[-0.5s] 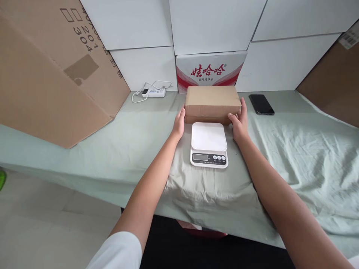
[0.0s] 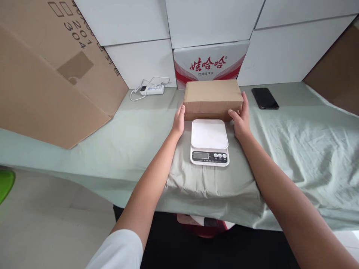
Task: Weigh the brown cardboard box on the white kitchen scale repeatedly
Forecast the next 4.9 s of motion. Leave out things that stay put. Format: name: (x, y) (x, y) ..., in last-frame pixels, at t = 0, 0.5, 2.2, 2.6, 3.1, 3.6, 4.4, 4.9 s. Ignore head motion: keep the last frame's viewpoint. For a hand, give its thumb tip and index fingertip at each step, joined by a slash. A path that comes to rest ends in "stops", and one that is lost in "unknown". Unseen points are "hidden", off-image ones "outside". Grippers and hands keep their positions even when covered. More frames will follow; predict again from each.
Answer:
small brown cardboard box: (213, 99) (213, 98) (214, 98) (214, 98) (215, 99) (214, 115) (216, 115) (225, 81)
right hand: (226, 112)/(240, 92) (225, 110)/(239, 90) (226, 113)/(239, 92) (225, 112)/(239, 92) (237, 132)/(265, 97) (241, 135)/(256, 110) (253, 131)/(259, 108) (250, 109)/(262, 82)

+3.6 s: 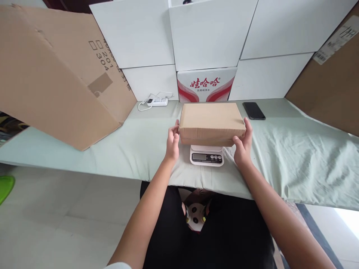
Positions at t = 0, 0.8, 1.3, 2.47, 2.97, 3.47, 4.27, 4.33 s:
small brown cardboard box: (211, 123) (213, 123) (218, 96) (208, 111) (209, 107) (214, 122) stops
left hand: (176, 132)/(179, 127) (172, 130)/(180, 123) (178, 110)/(188, 106) (176, 112)/(183, 111) (183, 116)/(188, 111) (181, 141)/(185, 125) (179, 139)/(185, 128) (179, 139)/(184, 128)
right hand: (232, 137)/(243, 118) (240, 134)/(245, 116) (236, 116)/(245, 97) (233, 112)/(235, 104) (226, 117)/(234, 100) (241, 139)/(245, 120) (246, 135)/(244, 119) (246, 135)/(244, 120)

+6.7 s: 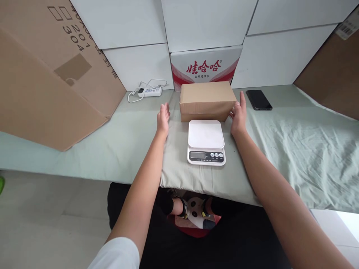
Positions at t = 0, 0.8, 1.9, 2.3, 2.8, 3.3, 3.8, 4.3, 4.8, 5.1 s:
small brown cardboard box: (207, 101) (208, 100) (216, 117) (212, 117) (213, 117) (213, 118) (213, 118) (213, 116) (219, 74) (209, 97)
left hand: (159, 102)/(169, 101) (173, 105)/(182, 104) (171, 140)/(180, 124) (169, 137)/(176, 125) (169, 136)/(176, 123) (170, 137)/(177, 123) (171, 136)/(179, 124) (170, 136)/(177, 123) (178, 102)/(185, 91) (182, 107)/(187, 103)
right hand: (235, 105)/(239, 92) (234, 104)/(236, 93) (254, 126)/(249, 112) (248, 126)/(244, 113) (250, 127)/(246, 112) (248, 125)/(243, 112) (247, 125)/(243, 113) (248, 127)/(250, 105) unknown

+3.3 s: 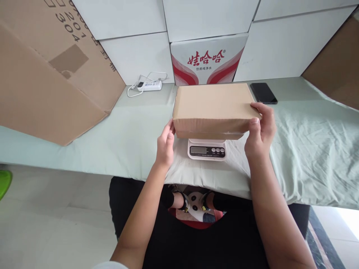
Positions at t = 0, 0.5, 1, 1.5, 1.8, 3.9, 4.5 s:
small brown cardboard box: (215, 111) (215, 112) (215, 110) (222, 65) (211, 91) stops
left hand: (169, 131)/(177, 117) (170, 130)/(179, 118) (169, 130)/(178, 118) (178, 95)/(186, 84) (183, 101)/(188, 97) (179, 99)/(181, 97) (167, 96)/(170, 102)
right hand: (252, 119)/(247, 105) (251, 118)/(247, 106) (252, 120)/(254, 98) unknown

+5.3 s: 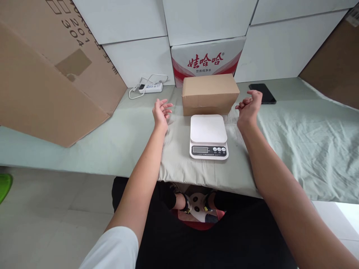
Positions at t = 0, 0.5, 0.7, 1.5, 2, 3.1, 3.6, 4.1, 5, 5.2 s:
small brown cardboard box: (210, 93) (210, 93) (210, 93) (210, 93) (210, 93) (210, 93) (211, 93) (222, 109) (218, 113) (218, 113)
left hand: (157, 93)/(166, 100) (173, 97)/(196, 108) (170, 95)/(196, 114) (201, 110)/(197, 135) (177, 92)/(195, 114) (170, 97)/(177, 100) (179, 100)/(185, 97) (171, 135)/(181, 118) (152, 132)/(158, 115) (138, 129)/(150, 117)
right hand: (253, 89)/(251, 95) (184, 133)/(184, 135) (182, 137)/(182, 141) (172, 156)/(168, 150) (192, 121)/(196, 129) (245, 94)/(241, 92) (226, 100)/(236, 84) (240, 137)/(268, 106) unknown

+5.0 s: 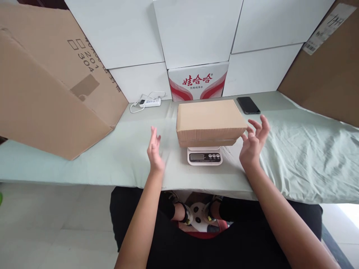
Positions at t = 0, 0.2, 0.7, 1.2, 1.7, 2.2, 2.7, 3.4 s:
small brown cardboard box: (210, 123) (210, 123) (210, 123) (210, 123) (209, 123) (201, 106) stops
left hand: (153, 142)/(157, 127) (140, 140)/(150, 128) (145, 138)/(154, 130) (146, 138)/(156, 130) (173, 138)/(180, 130) (175, 111)/(179, 112) (178, 113)/(180, 115) (178, 114)/(180, 114)

